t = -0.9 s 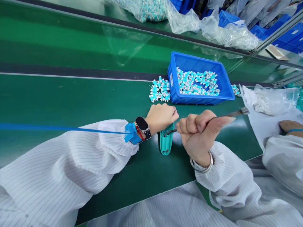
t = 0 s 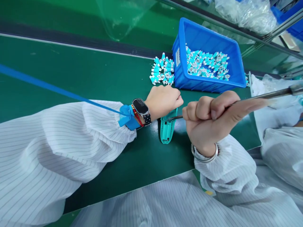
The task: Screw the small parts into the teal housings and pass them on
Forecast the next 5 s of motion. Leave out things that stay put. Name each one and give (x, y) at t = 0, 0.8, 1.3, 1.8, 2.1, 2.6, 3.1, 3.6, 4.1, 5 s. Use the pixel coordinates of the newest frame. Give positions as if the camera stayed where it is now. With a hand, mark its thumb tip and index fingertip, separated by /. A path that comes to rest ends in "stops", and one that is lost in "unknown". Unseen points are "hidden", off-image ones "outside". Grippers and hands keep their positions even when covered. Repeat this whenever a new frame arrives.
metal rod screwdriver: (232, 104) (221, 111) (234, 110) (233, 110) (231, 110) (230, 108) (222, 112) (223, 117) (217, 119) (215, 120)

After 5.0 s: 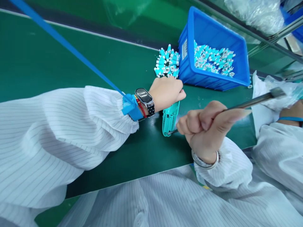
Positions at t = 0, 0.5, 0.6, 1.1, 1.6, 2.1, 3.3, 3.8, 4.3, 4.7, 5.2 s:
teal plastic housing: (170, 116) (164, 111) (163, 111) (163, 116) (156, 121) (152, 129) (155, 134) (237, 101) stops
metal rod screwdriver: (226, 112) (254, 100) (247, 102) (209, 95) (175, 75) (207, 103) (198, 123) (234, 108) outside (212, 70) (207, 64)
teal plastic housing: hidden hidden hidden hidden hidden hidden hidden outside (134, 100) (161, 112) (161, 113)
left hand: (182, 91)/(175, 94) (178, 94)/(169, 93) (179, 95)/(169, 92) (179, 93)/(168, 100) (181, 109)/(172, 104) (194, 125)/(183, 126) (190, 147)/(183, 142) outside (144, 82)/(136, 85) (168, 94)/(159, 95) unknown
right hand: (244, 101)/(208, 129) outside/(251, 113) (302, 74)/(246, 113) (206, 78)/(198, 98) (171, 74)/(167, 67) (185, 105)/(188, 106) (180, 127)/(182, 132) unknown

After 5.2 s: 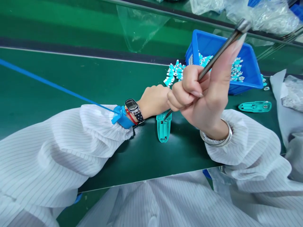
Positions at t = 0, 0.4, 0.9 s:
metal rod screwdriver: (206, 71) (211, 69) (213, 71)

